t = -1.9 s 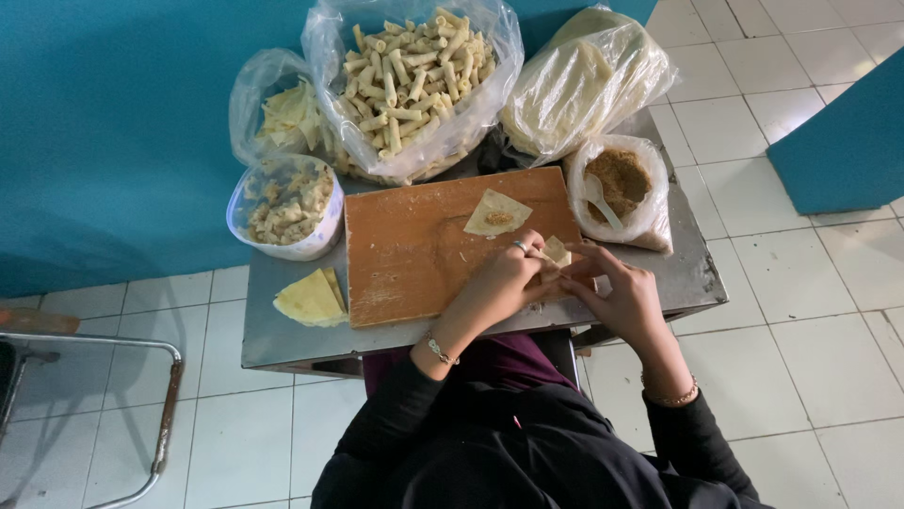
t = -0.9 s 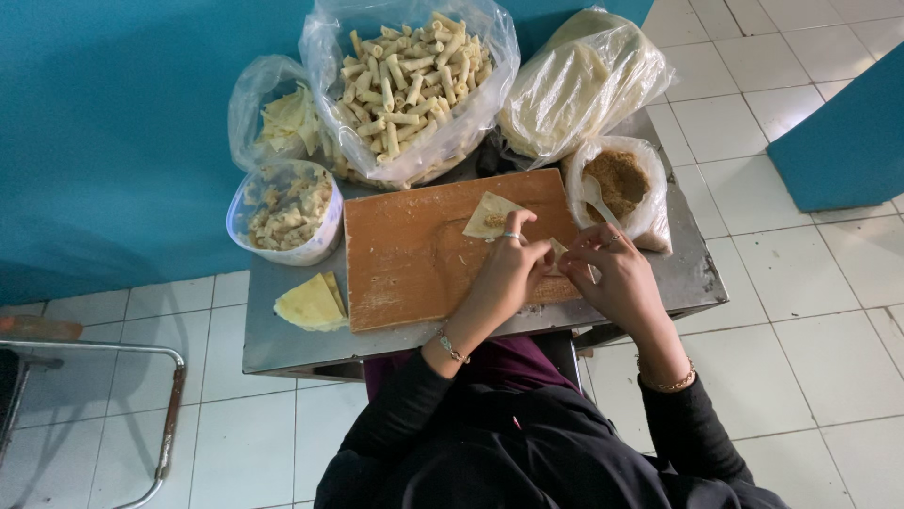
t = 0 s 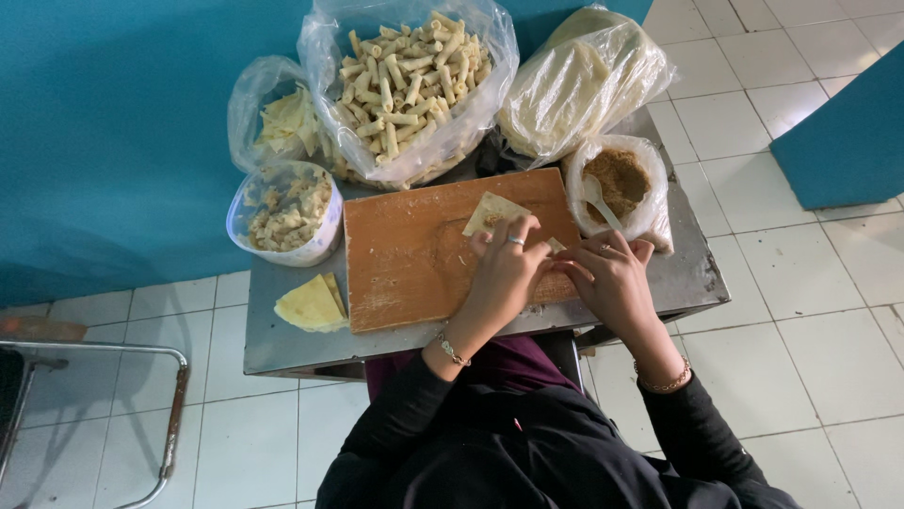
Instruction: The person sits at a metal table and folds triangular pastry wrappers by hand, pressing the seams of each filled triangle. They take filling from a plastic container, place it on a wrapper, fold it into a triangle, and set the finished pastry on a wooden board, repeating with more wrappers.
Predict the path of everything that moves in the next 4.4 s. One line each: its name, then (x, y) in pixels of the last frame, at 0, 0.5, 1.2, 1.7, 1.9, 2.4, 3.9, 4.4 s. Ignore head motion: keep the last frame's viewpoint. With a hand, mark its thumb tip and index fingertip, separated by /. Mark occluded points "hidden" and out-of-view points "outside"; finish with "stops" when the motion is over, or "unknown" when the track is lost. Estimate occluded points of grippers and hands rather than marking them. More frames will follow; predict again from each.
small filled pastry roll: (555, 250) (554, 250) (554, 246) (550, 237) (548, 233) (499, 290) hidden hidden
left hand: (541, 261)/(547, 252) (550, 268)/(548, 256) (534, 269)/(546, 244) (529, 259)/(543, 234) (526, 246)/(528, 226) (458, 239)/(456, 234) (475, 232)/(484, 204) (495, 208)/(502, 192)
right hand: (559, 267)/(559, 255) (558, 267)/(561, 252) (568, 262)/(555, 252) (571, 261)/(552, 237) (562, 247)/(552, 226) (508, 293)/(494, 281) (519, 210)/(521, 193) (512, 220)/(526, 161)

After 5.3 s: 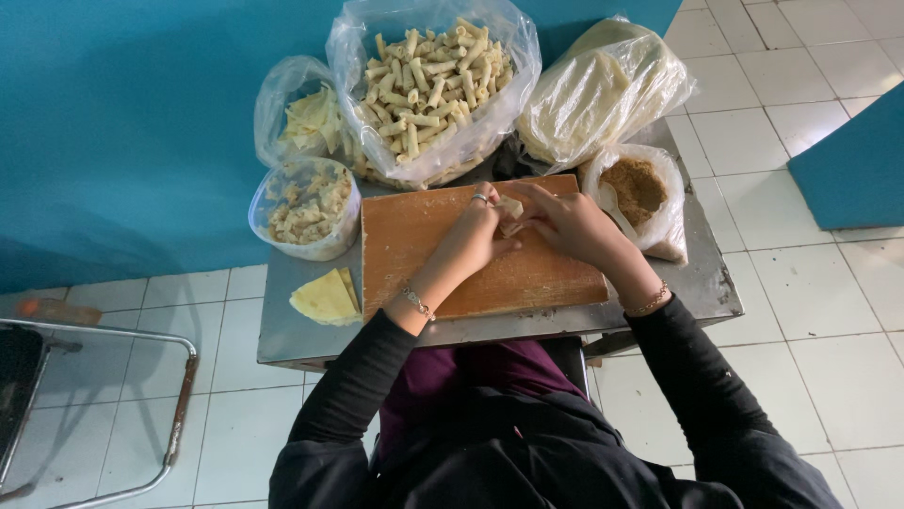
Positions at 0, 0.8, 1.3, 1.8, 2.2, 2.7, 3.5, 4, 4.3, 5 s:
pastry wrapper with brown filling: (510, 208) (508, 208) (506, 207) (507, 205) (507, 205) (506, 196) (499, 194) (465, 301) hidden hidden
left hand: (520, 248)/(508, 226) (508, 218)/(502, 216) (507, 220)/(505, 213) (499, 214)/(501, 212) (500, 211)/(500, 205) (496, 211)/(496, 206) (443, 235)/(447, 219) (328, 290)/(312, 278) (332, 298)/(314, 281) (339, 308)/(320, 294)
right hand: (527, 228)/(508, 181) (524, 217)/(519, 215) (520, 221)/(519, 210) (518, 217)/(514, 214) (512, 213)/(516, 204) (519, 201)/(511, 196) (508, 198)/(502, 192) (470, 288)/(462, 283) (474, 161)/(490, 96) (506, 307)/(495, 269)

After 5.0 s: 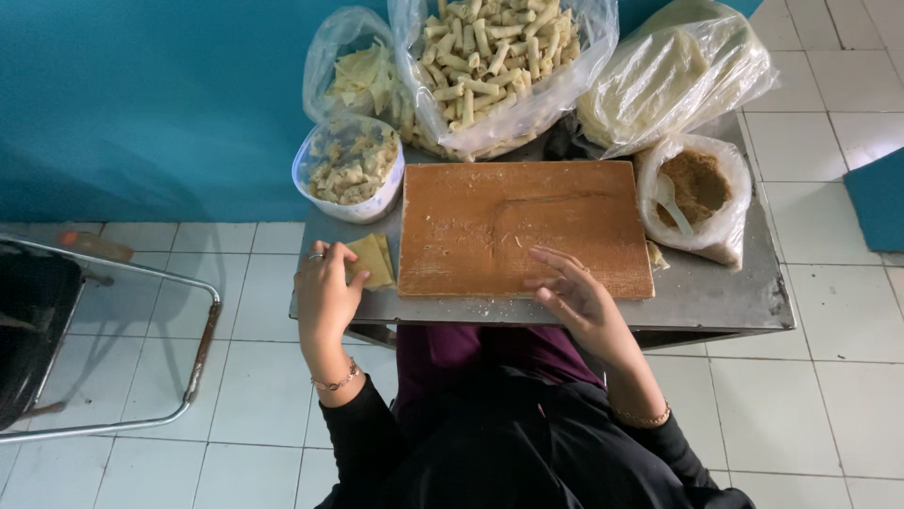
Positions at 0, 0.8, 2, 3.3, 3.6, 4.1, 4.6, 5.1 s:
small bunch of yellow triangular wrappers: (367, 262) (356, 264) (553, 289) (552, 286) (544, 290) (534, 289) (511, 270) (515, 269)
thin triangular pastry wrapper: hidden hidden hidden hidden (579, 285) (597, 283) (650, 248) (604, 255)
left hand: (365, 274)/(349, 258) (362, 279)/(329, 267) (553, 316)/(545, 283) (547, 311)/(532, 312) (529, 306)/(520, 305) (500, 298)/(479, 300) (492, 274)/(474, 284) (497, 272)/(475, 286)
right hand: (537, 293)/(530, 253) (543, 294)/(531, 263) (555, 308)/(557, 300) (570, 298)/(572, 290) (591, 289)/(588, 287) (640, 276)/(632, 268) (643, 256)/(648, 250) (584, 279)/(590, 275)

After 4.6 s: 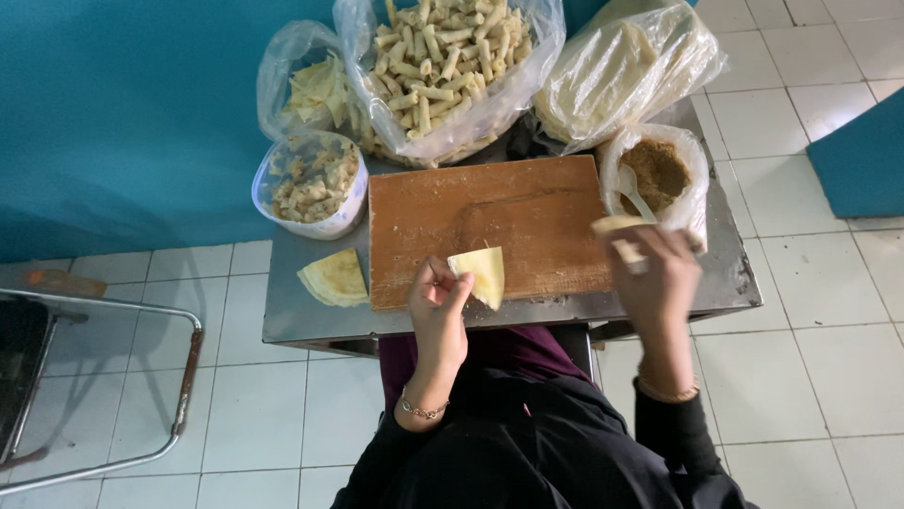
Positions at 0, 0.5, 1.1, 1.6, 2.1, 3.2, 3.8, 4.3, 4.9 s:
small bunch of yellow triangular wrappers: (480, 274) (484, 274) (523, 281) (523, 292) (524, 291) (515, 287) (428, 266) (417, 259) (429, 248)
thin triangular pastry wrapper: (621, 238) (577, 248) stops
thin triangular pastry wrapper: hidden hidden hidden hidden hidden hidden (598, 262) (564, 243) (500, 262)
left hand: (469, 276)/(452, 289) (474, 275)/(454, 290) (512, 289)/(519, 282) (523, 295)/(507, 275) (533, 308)/(513, 276) (507, 292)/(496, 271) (409, 272)/(398, 244) (398, 268)/(388, 248) (417, 259)/(419, 238)
right hand: (616, 245)/(619, 239) (561, 273)/(567, 268) (526, 298)/(535, 279) (539, 293)/(534, 287) (539, 291)/(537, 289) (535, 293)/(540, 266) (628, 247)/(605, 244) (582, 235)/(580, 230) (505, 289)/(504, 277)

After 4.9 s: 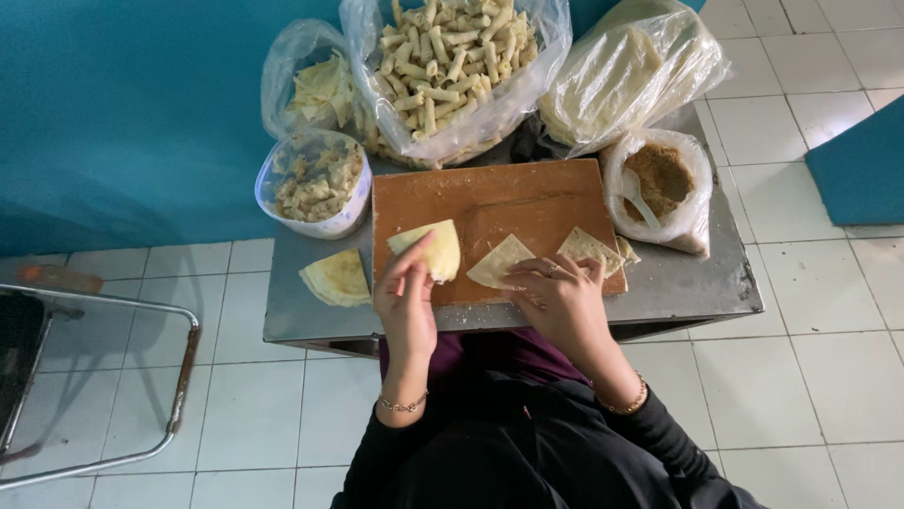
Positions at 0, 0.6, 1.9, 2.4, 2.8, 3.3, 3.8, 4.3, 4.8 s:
small bunch of yellow triangular wrappers: (431, 249) (505, 280) (382, 263) (432, 267) (476, 270) (485, 282) (477, 275) (483, 281) (483, 279)
left hand: (419, 260)/(421, 239) (511, 298)/(494, 243) (367, 270)/(357, 261) (420, 275)/(413, 256) (472, 288)/(461, 251) (488, 287)/(476, 253) (473, 283)/(465, 261) (483, 294)/(467, 262) (494, 299)/(471, 263)
right hand: (506, 291)/(505, 279) (520, 299)/(519, 282) (434, 287)/(432, 283) (472, 281)/(474, 262) (490, 289)/(491, 273) (504, 287)/(496, 279) (484, 320)/(494, 280) (503, 296)/(505, 276) (500, 311)/(498, 290)

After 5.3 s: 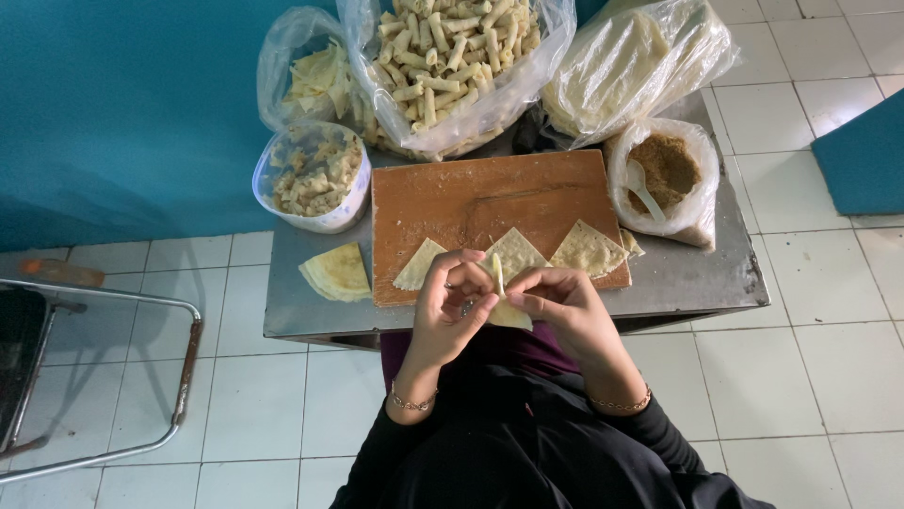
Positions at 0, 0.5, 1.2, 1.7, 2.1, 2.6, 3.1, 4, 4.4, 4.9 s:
small bunch of yellow triangular wrappers: (500, 287) (510, 294) (511, 286) (505, 282) (501, 273) (507, 277) (501, 276) (465, 276) (446, 260) (436, 259)
thin triangular pastry wrapper: hidden hidden hidden hidden hidden hidden hidden (567, 262) (561, 166) (545, 195)
left hand: (495, 297)/(479, 254) (515, 307)/(506, 287) (506, 283)/(496, 281) (499, 281)/(494, 280) (513, 287)/(498, 287) (503, 289)/(492, 265) (491, 278)/(488, 274) (446, 271)/(441, 265) (433, 256)/(420, 257) (429, 247)/(420, 248)
right hand: (517, 300)/(511, 296) (528, 290)/(520, 286) (524, 289)/(517, 284) (524, 287)/(520, 281) (510, 299)/(513, 276) (522, 285)/(521, 272) (529, 282)/(526, 275) (592, 261)/(578, 250) (578, 177)/(582, 173) (548, 226)/(551, 209)

